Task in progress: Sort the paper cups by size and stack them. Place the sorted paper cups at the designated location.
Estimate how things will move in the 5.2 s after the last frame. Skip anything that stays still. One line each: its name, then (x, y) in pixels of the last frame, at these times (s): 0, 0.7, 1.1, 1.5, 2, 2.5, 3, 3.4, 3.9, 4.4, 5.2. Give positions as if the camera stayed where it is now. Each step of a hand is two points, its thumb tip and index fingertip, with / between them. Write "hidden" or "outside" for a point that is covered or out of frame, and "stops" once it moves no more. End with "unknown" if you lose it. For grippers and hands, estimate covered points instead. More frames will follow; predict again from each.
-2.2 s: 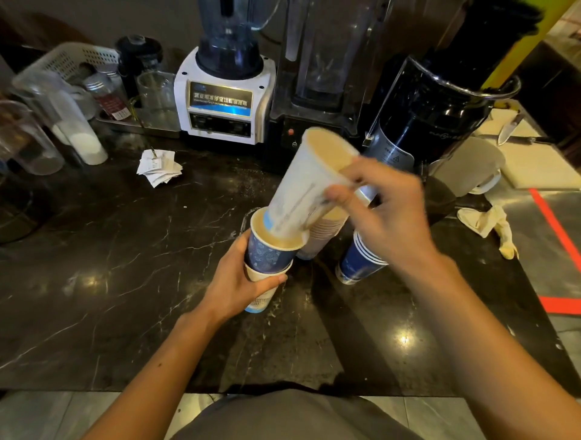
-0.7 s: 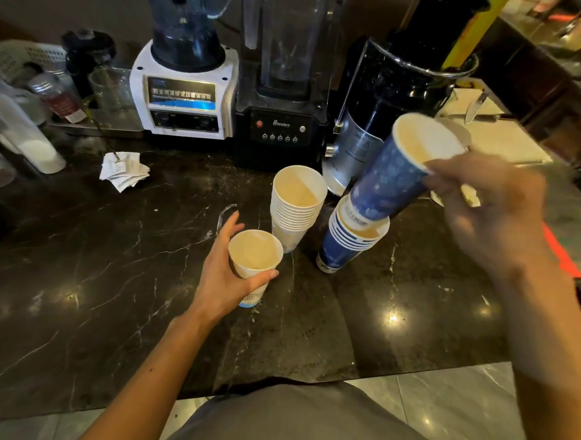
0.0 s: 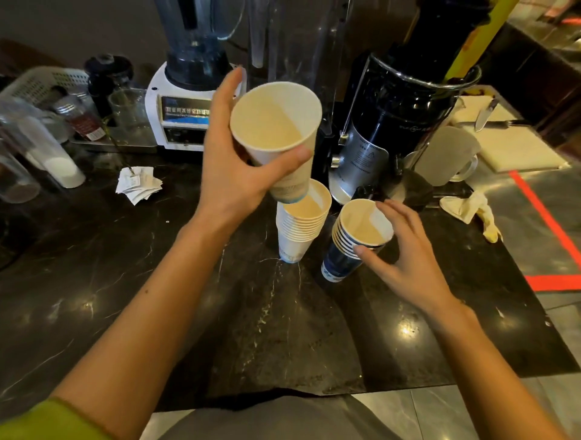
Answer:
white paper cup: (280, 138) (303, 187) (347, 133) (352, 152) (306, 198) hidden hidden hidden hidden hidden hidden
stack of white paper cups: (300, 227) (300, 227) (300, 227) (300, 227) (302, 219) (321, 224) (535, 286) outside outside outside hidden
stack of blue paper cups: (352, 243) (358, 241) (359, 241) (359, 241) (360, 240) (384, 238) outside outside outside hidden hidden
left hand: (303, 152)/(240, 84) (323, 206)/(290, 155) (372, 156)/(327, 85) (367, 167)/(328, 102) (319, 234)/(295, 174) (336, 249)/(322, 182) (550, 321)/(567, 240) outside outside unknown
right hand: (356, 248)/(375, 203) (346, 257)/(392, 209) (346, 256)/(392, 207) (347, 254)/(392, 208) (346, 258)/(390, 207) (371, 255)/(426, 216) (572, 348)/outside outside unknown

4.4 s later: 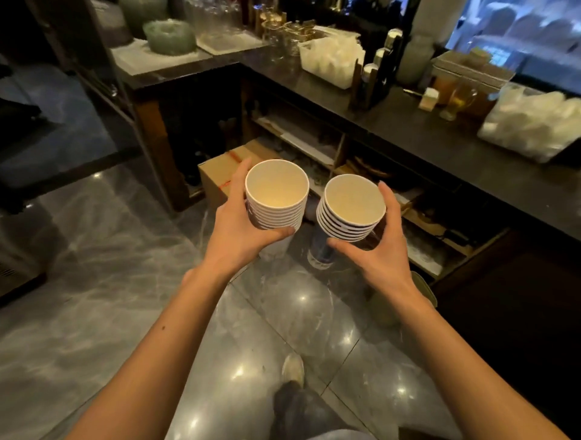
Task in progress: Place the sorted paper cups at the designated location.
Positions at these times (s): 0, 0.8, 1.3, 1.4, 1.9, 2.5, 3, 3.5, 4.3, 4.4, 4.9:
stack of white paper cups: (276, 207) (388, 100) (393, 89) (394, 90) (397, 89) (398, 81) (391, 75) (371, 50) (368, 74) (366, 76) (371, 58)
stack of blue paper cups: (345, 219) (424, 107) (426, 93) (430, 92) (431, 101) (436, 99) stops
left hand: (299, 228)/(253, 158) (396, 108)/(388, 76) (398, 92)/(393, 70) (399, 93)/(395, 72) (401, 94)/(396, 73) (403, 79)/(399, 60) (392, 63)/(393, 42) (373, 35)/(375, 37) (368, 64)/(370, 68) (365, 68)/(366, 71) (364, 44)/(367, 51)
right hand: (328, 241)/(377, 183) (412, 111)/(450, 87) (416, 94)/(448, 76) (420, 92)/(451, 75) (421, 102)/(452, 85) (403, 91)/(416, 64) (400, 72)/(413, 50) (389, 35)/(381, 46) (380, 69)/(374, 85) (380, 73)/(374, 88) (387, 61)/(385, 65)

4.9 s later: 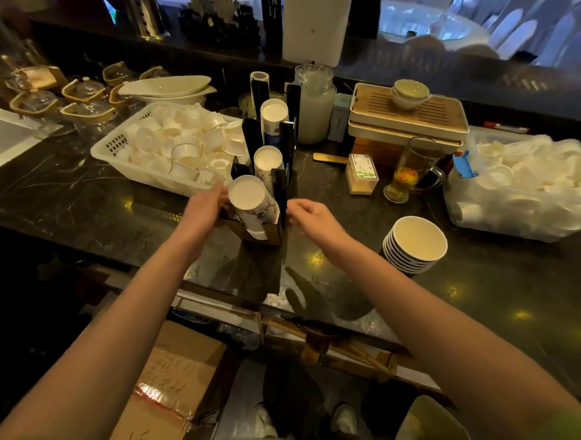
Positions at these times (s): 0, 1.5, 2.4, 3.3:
stack of blue paper cups: (411, 248) (350, 211) (266, 141) (267, 166)
left hand: (222, 180)/(235, 187) (338, 208)/(322, 145) (252, 128)/(253, 131) (261, 161)/(259, 176)
right hand: (289, 202)/(286, 199) (367, 190)/(377, 150) (285, 125)/(282, 151) (286, 164)/(289, 178)

